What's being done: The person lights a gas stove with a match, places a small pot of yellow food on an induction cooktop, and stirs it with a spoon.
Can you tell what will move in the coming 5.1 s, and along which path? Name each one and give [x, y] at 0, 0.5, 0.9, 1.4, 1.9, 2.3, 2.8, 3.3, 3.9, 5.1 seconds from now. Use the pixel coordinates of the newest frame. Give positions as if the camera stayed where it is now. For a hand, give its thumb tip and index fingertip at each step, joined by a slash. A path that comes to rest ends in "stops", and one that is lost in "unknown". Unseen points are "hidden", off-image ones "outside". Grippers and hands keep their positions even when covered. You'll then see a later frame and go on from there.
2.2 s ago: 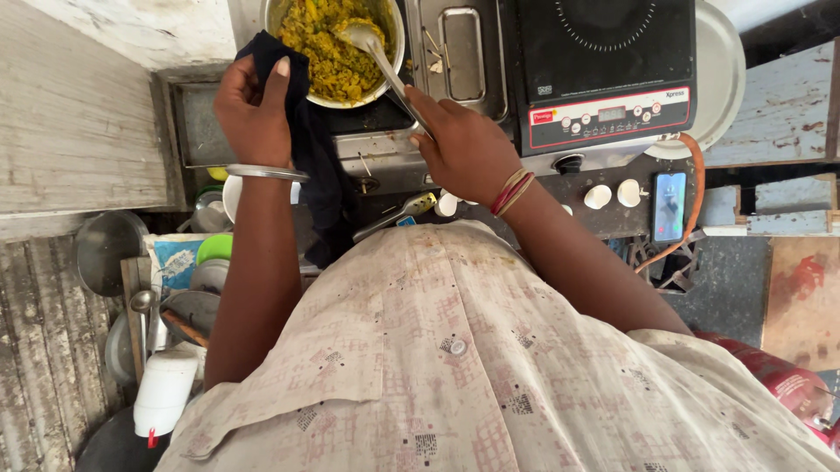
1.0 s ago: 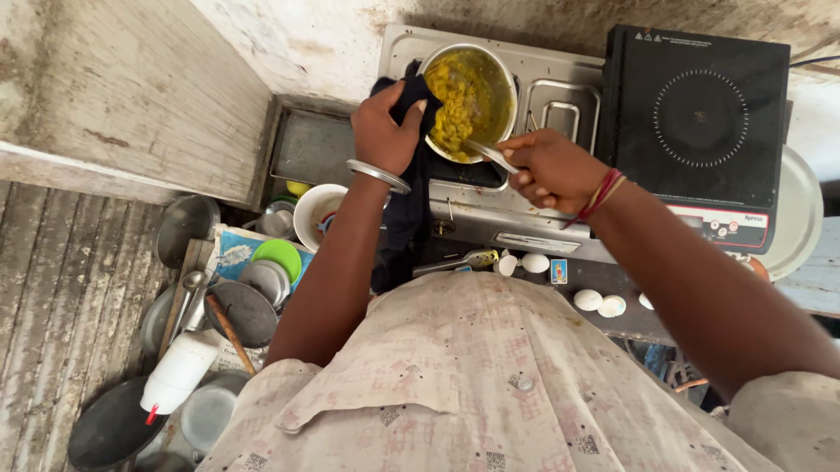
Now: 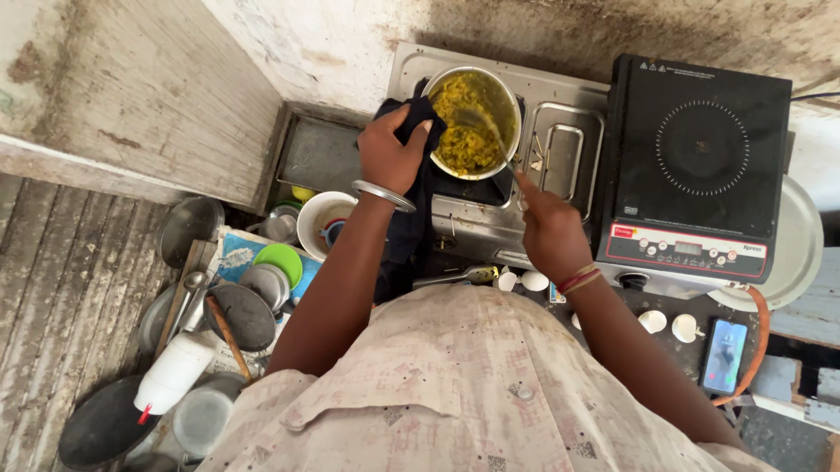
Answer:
steel serving spoon: [501, 146] [519, 132] [511, 125] [484, 115] [472, 143] [507, 153] [496, 174] [514, 179] [488, 187] [514, 153]
dark cloth: [411, 190] [411, 194] [411, 197] [402, 194] [403, 200] [400, 199] [398, 196] [398, 197] [401, 200] [389, 189]
left hand: [426, 123]/[408, 105] [424, 125]/[410, 107] [427, 126]/[410, 108] [407, 111]/[408, 111] [413, 112]/[411, 107] [413, 114]/[408, 107] [413, 113]/[407, 106] [411, 114]/[407, 112] [410, 128]/[408, 114] [365, 132]/[377, 125]
right hand: [534, 212]/[520, 170] [542, 186]/[530, 150] [533, 172]/[520, 141] [512, 156]/[494, 133] [509, 180]/[493, 156] [546, 194]/[526, 173] [545, 214]/[523, 197] [561, 226]/[546, 202] [534, 225]/[507, 214] [568, 166]/[558, 154]

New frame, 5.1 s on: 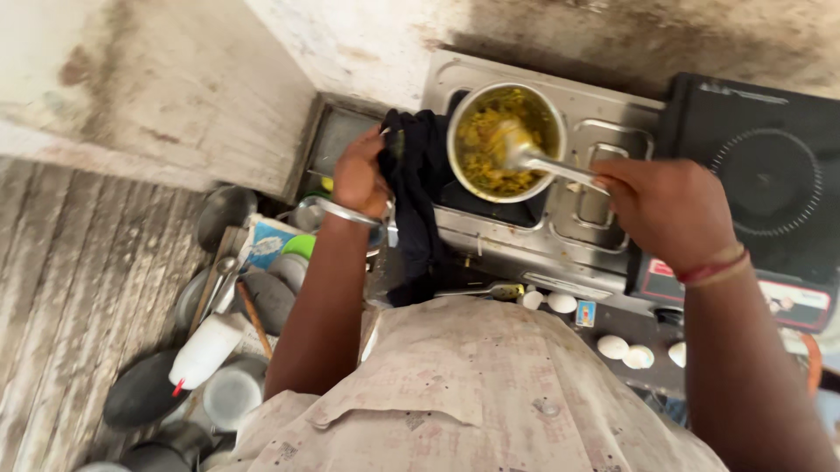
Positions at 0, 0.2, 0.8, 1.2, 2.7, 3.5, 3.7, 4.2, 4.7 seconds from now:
steel serving spoon: [549, 165] [565, 162] [564, 178] [565, 180] [519, 146] [525, 179] [550, 172] [551, 119] [532, 172]
dark cloth: [416, 194] [404, 198] [401, 200] [405, 202] [441, 194] [442, 198] [441, 192] stops
left hand: [394, 136]/[407, 128] [359, 154]/[382, 143] [340, 165]/[363, 158] [345, 165]/[368, 162] [456, 135]/[444, 122] [460, 136]/[444, 131] [459, 135]/[441, 131] stops
right hand: [607, 182]/[596, 168] [610, 191]/[605, 180] [605, 205]/[604, 194] [607, 207]/[605, 194] [599, 177]/[550, 150] [547, 186]/[534, 188] [568, 197]/[552, 175] [592, 180]/[575, 149] [551, 197]/[536, 178]

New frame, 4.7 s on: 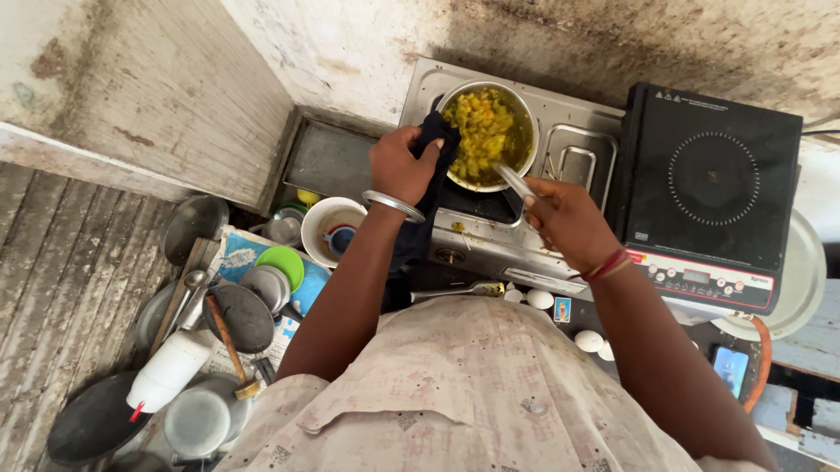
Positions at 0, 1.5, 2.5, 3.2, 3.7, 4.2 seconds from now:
steel serving spoon: [513, 180] [524, 150] [533, 148] [521, 133] [506, 160] [527, 178]
right hand: [531, 203]/[517, 185] [560, 206]/[541, 175] [563, 198]/[543, 169] [555, 185]/[535, 156] [551, 205]/[527, 178] [571, 217]/[545, 191]

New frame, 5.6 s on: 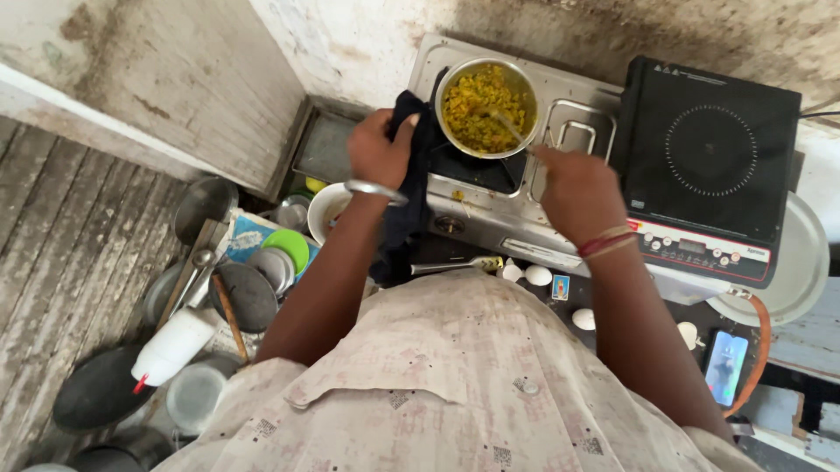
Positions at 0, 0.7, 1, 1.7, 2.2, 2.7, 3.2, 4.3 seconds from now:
steel serving spoon: [512, 131] [551, 147] stops
dark cloth: [408, 184] [405, 240] [410, 247] [415, 251] [412, 249] [411, 245] stops
left hand: [413, 118]/[400, 123] [416, 250]/[406, 237] [418, 268]/[412, 258] [418, 271]/[415, 261] [414, 270]/[410, 260] [418, 264]/[411, 257] [419, 262]/[414, 253] [415, 257]/[410, 254]
right hand: [553, 173]/[533, 146] [512, 239]/[514, 234] [478, 205]/[472, 198] [491, 218]/[483, 207] [513, 167]/[506, 155] [502, 183]/[490, 172] [479, 212]/[477, 210] [523, 194]/[512, 179]

